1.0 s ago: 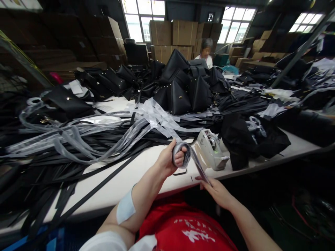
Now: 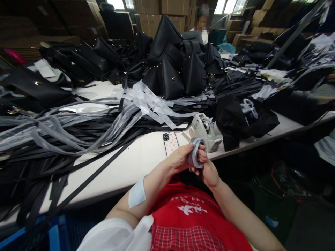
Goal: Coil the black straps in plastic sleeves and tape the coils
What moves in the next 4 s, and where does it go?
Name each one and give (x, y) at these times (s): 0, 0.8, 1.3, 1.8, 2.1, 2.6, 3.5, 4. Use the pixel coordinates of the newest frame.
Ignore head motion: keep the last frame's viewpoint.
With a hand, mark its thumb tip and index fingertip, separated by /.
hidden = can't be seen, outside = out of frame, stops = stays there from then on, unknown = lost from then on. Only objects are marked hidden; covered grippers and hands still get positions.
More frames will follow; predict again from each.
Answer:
black strap in plastic sleeve: (196, 153) (193, 164) (186, 192) (187, 191) (187, 190) (187, 191) (190, 191) (192, 191)
white paper strip: hidden hidden hidden (190, 135) (190, 138) (196, 186) (196, 181) (195, 179)
left hand: (195, 144)/(205, 151) (189, 153)/(193, 152) (187, 178)/(190, 181) (191, 178)/(192, 179) (190, 178)/(193, 181) (188, 171)/(193, 178) (191, 174)/(195, 179) (196, 182)/(197, 187)

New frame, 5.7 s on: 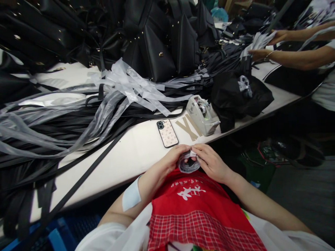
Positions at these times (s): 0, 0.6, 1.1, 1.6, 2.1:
black strap in plastic sleeve: (189, 162) (192, 161) (191, 156) (195, 144) (193, 145)
white paper strip: (192, 153) (193, 153) (191, 148) (198, 142) (196, 142)
piece of clear tape: hidden hidden (216, 129) (202, 146) hidden
left hand: (192, 148)/(195, 153) (195, 149)/(193, 149) (192, 146)/(191, 146) (198, 142)/(197, 139) (197, 145)/(196, 141)
right hand: (199, 159)/(189, 150) (217, 117)/(212, 120) (216, 129)/(216, 133) (203, 146)/(200, 149) (198, 148)/(200, 155)

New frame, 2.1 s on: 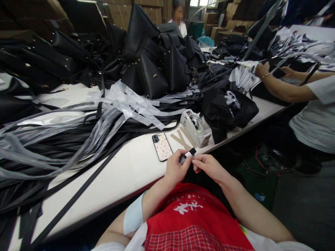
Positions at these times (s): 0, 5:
left hand: (190, 157)/(189, 153) (178, 194)/(180, 208)

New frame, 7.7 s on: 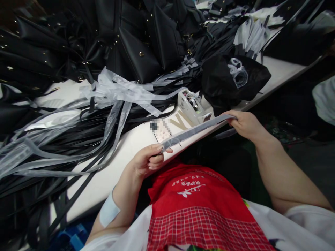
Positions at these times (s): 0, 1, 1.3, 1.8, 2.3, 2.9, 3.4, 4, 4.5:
black strap in plastic sleeve: (193, 132) (195, 136) (179, 131) (176, 137) (174, 142) (176, 142) (175, 142) (177, 136) (183, 143)
left hand: (161, 150)/(169, 154) (190, 150)/(187, 155) (173, 131)/(190, 132) unknown

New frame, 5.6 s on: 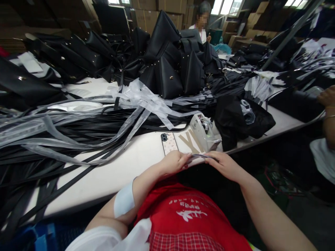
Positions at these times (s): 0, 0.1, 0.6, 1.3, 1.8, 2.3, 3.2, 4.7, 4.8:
black strap in plastic sleeve: (196, 158) (193, 160) (194, 152) (193, 168) (187, 191) (186, 192) (187, 193) (191, 195) (192, 196)
white paper strip: hidden hidden hidden hidden hidden (189, 135) (198, 187) (198, 182) (198, 181)
left hand: (193, 155)/(187, 170) (191, 152)/(188, 172) (189, 139)/(201, 150) (187, 156)/(191, 158) (188, 175)/(191, 178) (187, 177)/(190, 179) (188, 173)/(192, 179) (196, 187)/(197, 190) (195, 186)/(195, 187)
right hand: (206, 160)/(202, 161) (205, 158)/(205, 164) (202, 150)/(192, 159) (194, 171)/(193, 167) (189, 170)/(187, 170) (190, 142)/(191, 144) (200, 184)/(206, 188) (190, 176)/(191, 182) (192, 176)/(191, 181)

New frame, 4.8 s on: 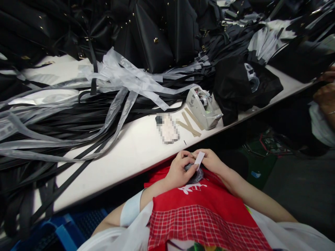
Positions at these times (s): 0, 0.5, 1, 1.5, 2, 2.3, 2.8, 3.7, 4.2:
black strap in plastic sleeve: (194, 174) (193, 171) (194, 173) (190, 161) (192, 155) (191, 154) (193, 139) (191, 140) (189, 146)
white paper strip: (199, 160) (195, 156) (196, 161) (195, 153) (193, 149) (192, 149) (196, 138) (195, 143) (186, 136)
piece of clear tape: hidden hidden hidden hidden hidden (217, 116) (209, 134) (205, 136) (203, 137)
left hand: (197, 165)/(197, 166) (194, 159)/(192, 162) (197, 164)/(192, 161) (195, 146)/(196, 147) (196, 149)/(193, 144) (195, 148)/(192, 144) (197, 141)/(194, 136) (196, 143)/(196, 141) (187, 132)/(186, 136)
right hand: (192, 156)/(192, 160) (197, 153)/(197, 160) (195, 162)/(195, 161) (203, 158)/(194, 148) (218, 108)/(214, 114) (220, 115)/(219, 117) (213, 134)/(211, 137) (194, 145)/(194, 149) (199, 141)/(200, 147)

